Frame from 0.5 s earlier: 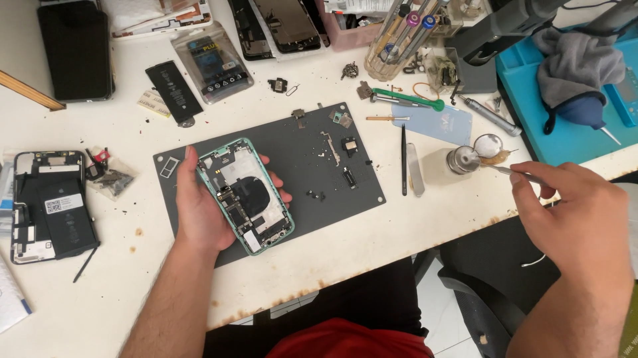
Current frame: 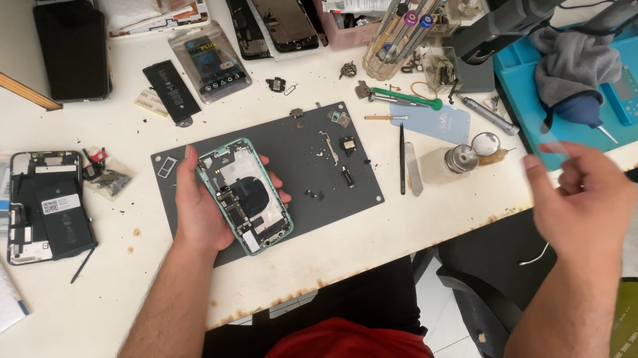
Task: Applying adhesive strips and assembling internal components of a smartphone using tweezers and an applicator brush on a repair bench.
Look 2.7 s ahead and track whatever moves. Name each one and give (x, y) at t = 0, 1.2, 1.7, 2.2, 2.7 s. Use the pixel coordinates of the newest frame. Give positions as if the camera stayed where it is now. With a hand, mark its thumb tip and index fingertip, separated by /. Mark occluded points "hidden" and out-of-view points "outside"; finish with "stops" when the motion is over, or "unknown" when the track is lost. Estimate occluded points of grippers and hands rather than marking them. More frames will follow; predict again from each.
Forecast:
metal tweezers: (547, 141) (521, 153) (583, 134) (577, 161) (570, 191)
small brownish wad: (493, 157) (493, 157) (493, 157) (493, 157) (520, 175)
right hand: (533, 158)/(547, 147) (484, 160)/(495, 156) (582, 145)/(551, 146) (501, 163)/(508, 152) (509, 184)/(525, 174)

